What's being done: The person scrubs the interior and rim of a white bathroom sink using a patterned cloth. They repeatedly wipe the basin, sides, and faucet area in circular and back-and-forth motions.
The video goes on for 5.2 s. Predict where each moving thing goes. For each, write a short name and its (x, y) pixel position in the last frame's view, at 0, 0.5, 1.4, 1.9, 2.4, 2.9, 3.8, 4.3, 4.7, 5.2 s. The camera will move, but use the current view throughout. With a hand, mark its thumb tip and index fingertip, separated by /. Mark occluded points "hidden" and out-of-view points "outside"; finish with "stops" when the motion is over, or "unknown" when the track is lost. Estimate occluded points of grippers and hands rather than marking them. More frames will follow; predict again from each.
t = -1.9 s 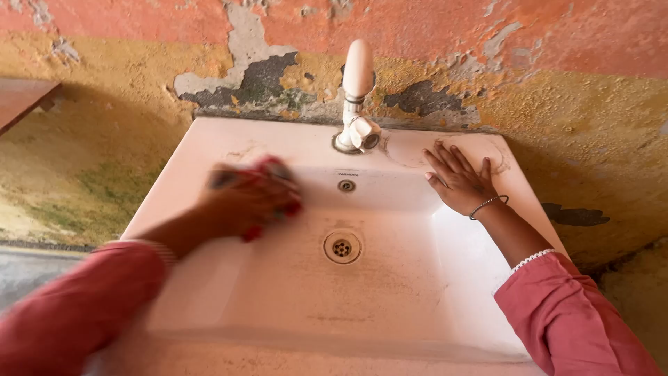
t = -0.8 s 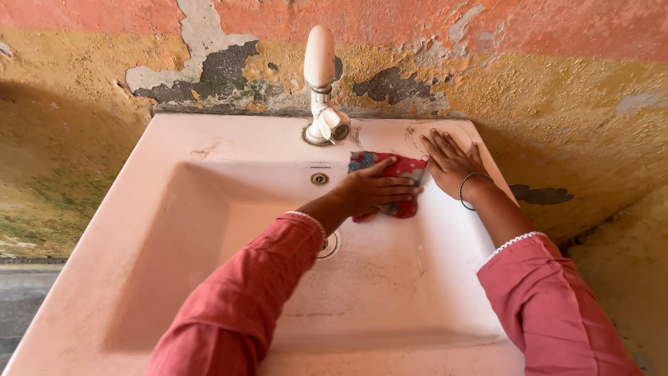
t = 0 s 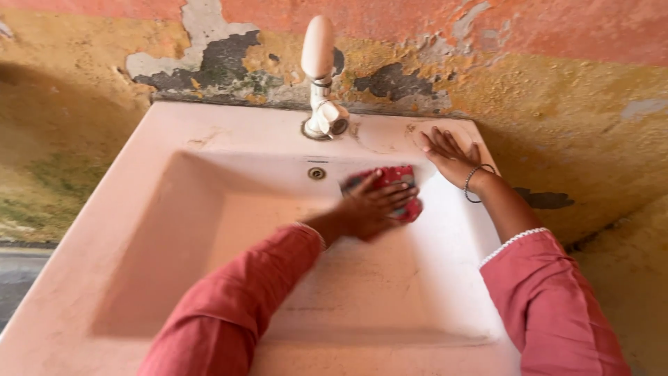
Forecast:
red patterned cloth: (383, 194) (417, 256) (366, 288) (277, 228) (365, 229) (376, 257) (268, 227) (258, 233) (325, 286) (293, 291)
left hand: (388, 233)/(410, 218) (419, 257)/(429, 219) (374, 324)/(399, 289) (303, 240)/(300, 206) (385, 257)/(393, 220) (394, 291)/(404, 245) (289, 247)/(297, 213) (291, 246)/(282, 211) (331, 319)/(360, 285) (314, 305)/(325, 290)
right hand: (423, 153)/(423, 134) (423, 154)/(420, 134) (422, 155)/(420, 135) (418, 155)/(420, 132) (418, 158)/(422, 133) (418, 158)/(422, 133) (393, 186)/(399, 141) stops

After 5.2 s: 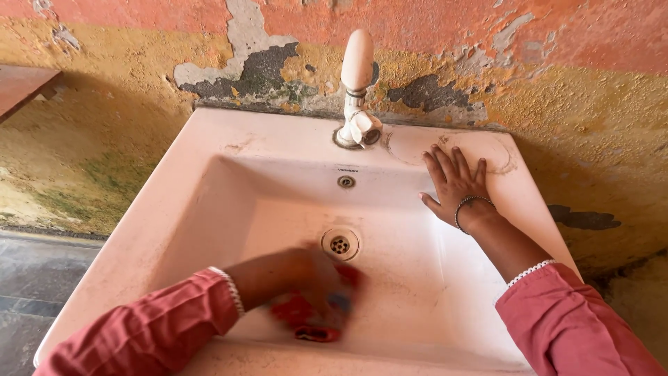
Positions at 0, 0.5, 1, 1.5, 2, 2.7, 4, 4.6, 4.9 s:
red patterned cloth: (318, 298) (361, 289) (321, 245) (364, 300) (426, 281) (324, 227) (420, 280) (400, 261) (352, 236)
left hand: (339, 314)/(349, 299) (363, 334)/(384, 292) (370, 269)/(344, 250) (381, 333)/(394, 307) (431, 312)/(448, 271) (326, 258)/(338, 235) (425, 291)/(436, 249) (410, 317)/(434, 281) (358, 263)/(376, 235)

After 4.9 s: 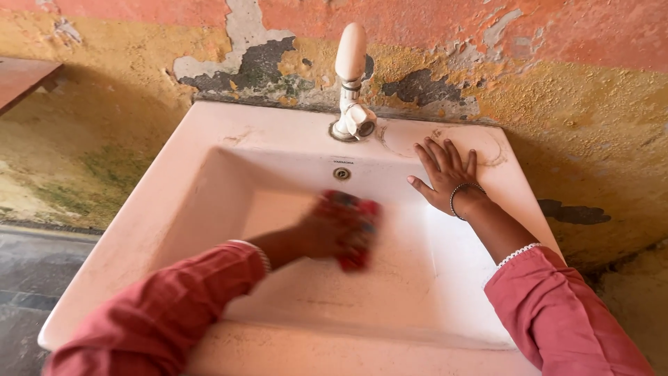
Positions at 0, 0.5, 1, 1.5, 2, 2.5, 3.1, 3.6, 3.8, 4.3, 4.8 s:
red patterned cloth: (345, 229) (261, 261) (404, 284) (409, 260) (279, 248) (303, 226) (384, 232) (334, 221) (266, 236) (384, 279) (375, 249)
left hand: (351, 255)/(369, 228) (282, 276)/(284, 246) (404, 317)/(429, 289) (414, 291)/(431, 257) (295, 278)/(300, 237) (344, 248)/(318, 205) (399, 263)/(406, 228) (345, 251)/(347, 224) (300, 263)/(294, 248) (384, 251)/(382, 275) (378, 236)/(387, 226)

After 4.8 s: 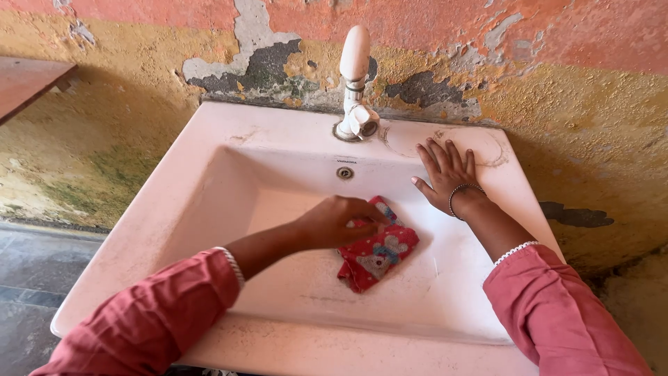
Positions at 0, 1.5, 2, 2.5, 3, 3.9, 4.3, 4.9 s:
red patterned cloth: (376, 245) (346, 221) (301, 284) (294, 193) (350, 179) (402, 174) (276, 174) (432, 245)
left hand: (379, 232)/(387, 222) (353, 243)/(372, 222) (313, 298)/(312, 283) (292, 215)/(312, 193) (345, 203)/(371, 180) (400, 205)/(427, 185) (269, 202)/(298, 178) (427, 282)/(443, 266)
right hand: (415, 180)/(420, 146) (415, 181)/(421, 146) (413, 180)/(418, 145) (414, 182)/(423, 144) (420, 171)/(419, 148) (451, 152)/(454, 134) (439, 165)/(444, 142) (442, 158)/(445, 140)

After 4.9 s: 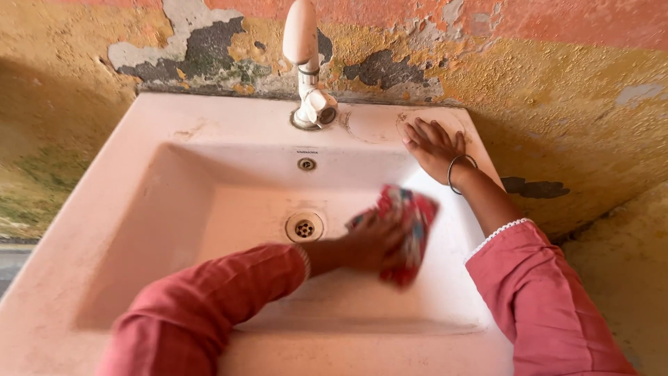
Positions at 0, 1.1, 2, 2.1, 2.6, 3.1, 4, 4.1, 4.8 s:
red patterned cloth: (399, 233) (395, 315) (158, 171) (160, 170) (123, 163) (257, 124) (163, 113) (140, 116) (152, 120)
left hand: (396, 271)/(410, 253) (378, 328)/(390, 314) (179, 195)/(186, 174) (182, 200)/(186, 175) (140, 162)/(133, 139) (266, 135)/(274, 120) (189, 125)/(195, 104) (169, 111)/(163, 88) (182, 117)/(171, 98)
right hand: (405, 143)/(408, 124) (422, 130)/(414, 119) (398, 159)/(401, 128) (400, 158)/(402, 127) (396, 157)/(400, 126) (400, 157)/(404, 126) stops

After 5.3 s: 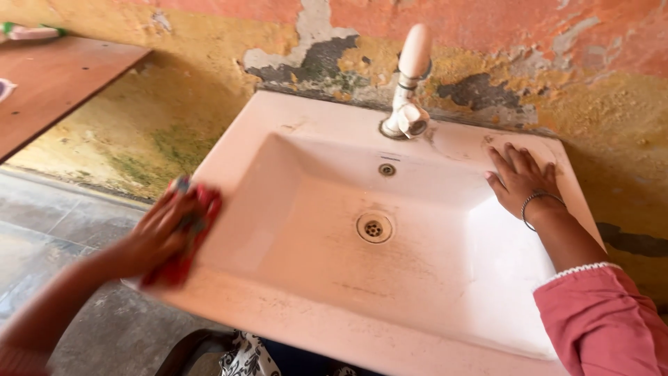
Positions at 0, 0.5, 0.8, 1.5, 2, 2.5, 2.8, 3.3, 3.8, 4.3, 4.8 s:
red patterned cloth: (184, 232) (228, 176) (285, 119) (351, 135) (332, 124) (377, 161) (538, 152) (443, 150) (534, 161) (435, 146) (566, 172)
left hand: (186, 245)/(188, 235) (228, 187)/(231, 177) (304, 130)/(311, 115) (291, 110)/(312, 94) (274, 139)/(275, 116) stops
right hand: (488, 176)/(491, 149) (488, 175)/(492, 149) (488, 176)/(493, 150) (453, 178)/(459, 148) (320, 131)/(320, 113) (385, 169)/(372, 150) (522, 171)/(521, 157) (422, 148)/(420, 141) (496, 157)/(512, 135) (404, 144)/(414, 122) (544, 165)/(562, 147)

